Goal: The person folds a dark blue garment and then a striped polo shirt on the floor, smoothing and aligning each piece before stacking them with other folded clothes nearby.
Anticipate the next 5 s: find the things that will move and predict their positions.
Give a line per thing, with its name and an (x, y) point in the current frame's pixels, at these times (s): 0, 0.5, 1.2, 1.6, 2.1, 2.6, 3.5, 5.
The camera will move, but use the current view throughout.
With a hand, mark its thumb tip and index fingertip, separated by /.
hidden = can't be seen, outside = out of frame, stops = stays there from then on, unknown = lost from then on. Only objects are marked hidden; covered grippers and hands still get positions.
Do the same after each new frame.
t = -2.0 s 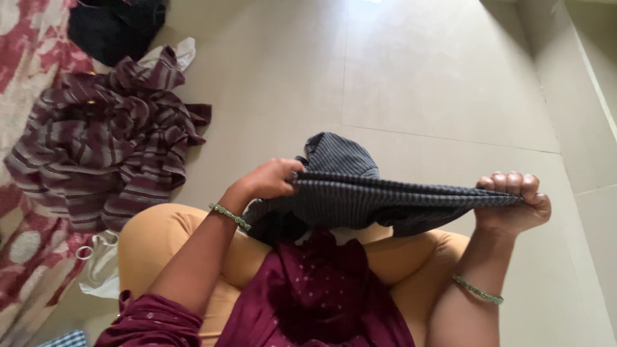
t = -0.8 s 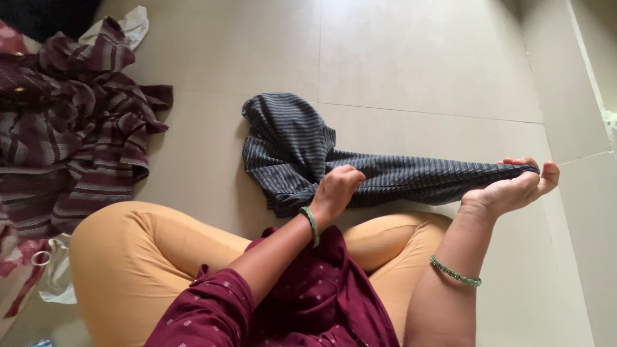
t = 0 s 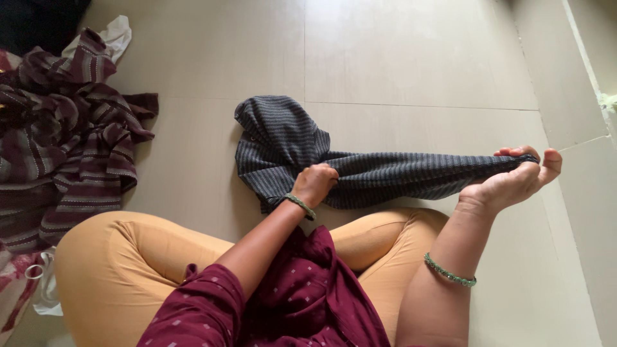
dark grey striped polo shirt: (362, 175) (357, 176) (339, 184) (336, 176) (336, 182) (334, 180) (333, 181) (308, 88)
left hand: (335, 179)/(337, 176) (334, 167)/(332, 162) (271, 192)/(280, 170) (283, 178)/(280, 158) (278, 176)/(283, 156) (286, 177)/(280, 153) (266, 169)/(265, 159) (290, 124)/(295, 113)
right hand: (526, 164)/(551, 149) (536, 164)/(560, 149) (519, 155)/(537, 135) (506, 144)/(518, 118) (497, 156)/(506, 135) (508, 157)/(520, 136) (518, 161)/(539, 144) (307, 43)/(293, 36)

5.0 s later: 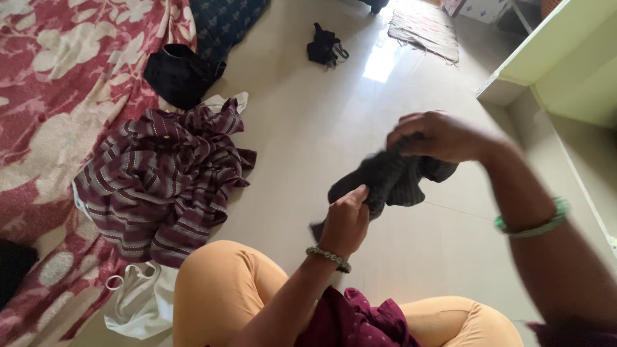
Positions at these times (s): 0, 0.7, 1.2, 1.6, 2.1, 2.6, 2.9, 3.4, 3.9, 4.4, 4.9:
dark grey striped polo shirt: (388, 178) (393, 182) (389, 211) (388, 257) (379, 241) (395, 241) (391, 244) (385, 243) (383, 252) (383, 242) (394, 235)
left hand: (362, 200)/(366, 193) (384, 224)/(387, 212) (356, 239)/(360, 227) (387, 241)/(391, 221) (323, 207)/(332, 196) (346, 228)/(370, 235) (378, 250)/(381, 233) (346, 221)/(360, 221) (371, 275)/(366, 260) (342, 243)/(336, 234) (342, 228)/(330, 234)
right hand: (400, 150)/(389, 142) (448, 134)/(422, 118) (467, 176)/(438, 171) (419, 220)/(401, 207) (446, 211)/(429, 194) (437, 198)/(427, 185) (414, 210)/(407, 198) (413, 209)/(405, 199) (396, 227)/(386, 211) (426, 210)/(419, 200) (439, 194)/(434, 186)

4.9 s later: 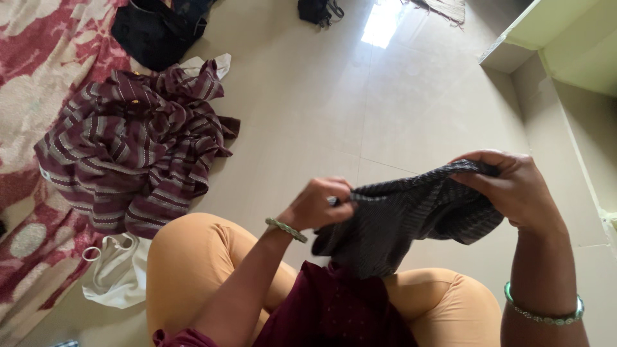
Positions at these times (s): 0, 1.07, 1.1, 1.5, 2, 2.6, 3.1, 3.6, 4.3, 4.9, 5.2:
dark grey striped polo shirt: (403, 214) (383, 169) (386, 161) (376, 154) (403, 150) (364, 207) (363, 198) (365, 201) (364, 195) (366, 199) (362, 201)
left hand: (350, 204)/(337, 209) (268, 94)/(271, 88) (261, 85)/(264, 78) (278, 50)/(273, 45) (302, 145)/(298, 141) (287, 127)/(287, 122) (264, 120)/(260, 120) (301, 114)/(294, 110) (288, 134)/(278, 137) (311, 121)/(295, 119) (283, 114)/(277, 116)
right hand: (455, 175)/(451, 166) (555, 170)/(562, 158) (560, 174)/(565, 164) (542, 175)/(532, 172) (535, 224)/(521, 229) (423, 234)/(440, 221) (417, 223)/(445, 215) (416, 226)/(443, 218) (417, 224)/(443, 217) (444, 219)/(448, 214) (454, 224)/(460, 231)

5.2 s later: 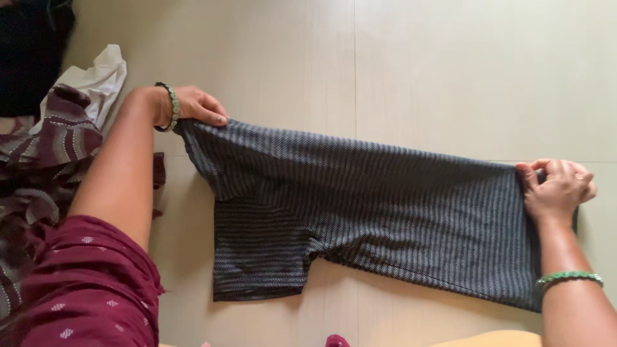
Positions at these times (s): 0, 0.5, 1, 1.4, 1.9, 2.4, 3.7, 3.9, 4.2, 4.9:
dark grey striped polo shirt: (371, 207) (377, 195) (377, 195) (376, 199) (387, 149) (394, 72) (367, 207) (369, 207) (362, 225) (368, 209)
left hand: (227, 117)/(224, 117) (297, 174)/(275, 134) (265, 181)/(236, 132) (232, 140)/(246, 107) (194, 85)/(193, 66) (194, 92)/(195, 91) (237, 180)/(229, 184) (228, 173)/(216, 175) (230, 206)/(218, 205) (203, 199)/(202, 202)
right hand: (520, 171)/(533, 176) (483, 158)/(499, 146) (496, 166)/(521, 145) (526, 164)/(522, 142) (595, 135)/(596, 134) (568, 120)/(563, 126) (458, 235)/(466, 226) (457, 236)/(466, 227) (460, 237)/(469, 227) (537, 225)/(543, 202)

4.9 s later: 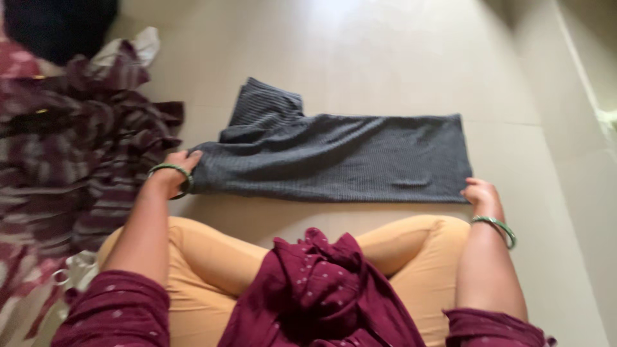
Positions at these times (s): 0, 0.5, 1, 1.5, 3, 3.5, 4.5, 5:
dark grey striped polo shirt: (333, 157) (335, 161) (340, 162) (340, 164) (325, 185) (330, 180) (319, 182) (318, 179)
left hand: (200, 154)/(197, 161) (208, 170)/(203, 177) (214, 177)/(193, 175) (223, 181)/(201, 176) (261, 144)/(264, 134) (308, 147)/(291, 137) (227, 112)/(218, 115) (233, 114)/(214, 103)
right hand: (459, 191)/(463, 175) (467, 192)/(479, 190) (484, 179)/(489, 176) (469, 184)/(476, 189) (452, 155)/(466, 155) (473, 132)/(476, 134) (451, 141)/(455, 138) (436, 139)/(434, 121)

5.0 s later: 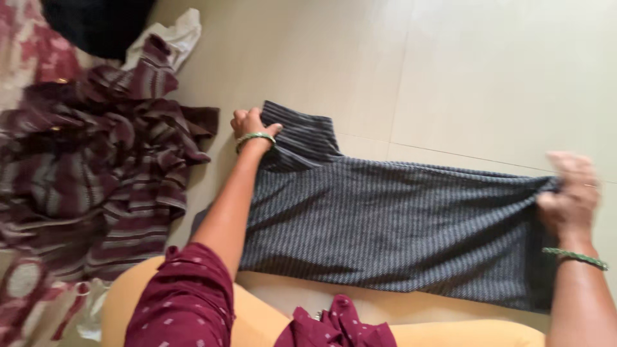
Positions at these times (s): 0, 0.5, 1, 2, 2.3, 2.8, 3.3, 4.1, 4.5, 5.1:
dark grey striped polo shirt: (371, 222) (417, 150) (433, 147) (396, 180) stops
left hand: (281, 126)/(261, 111) (248, 80)/outside outside (256, 196)/(255, 189) (277, 196)/(287, 159) (295, 165)/(296, 151) (301, 119)/(282, 91) (299, 120)/(297, 109) (252, 116)/(255, 111) (231, 147)/(239, 145)
right hand: (550, 194)/(553, 169) outside outside (543, 231)/(537, 204) (503, 227)/(522, 201) (527, 217)/(548, 209) (502, 193)/(543, 171) (409, 208)/(402, 199) outside outside

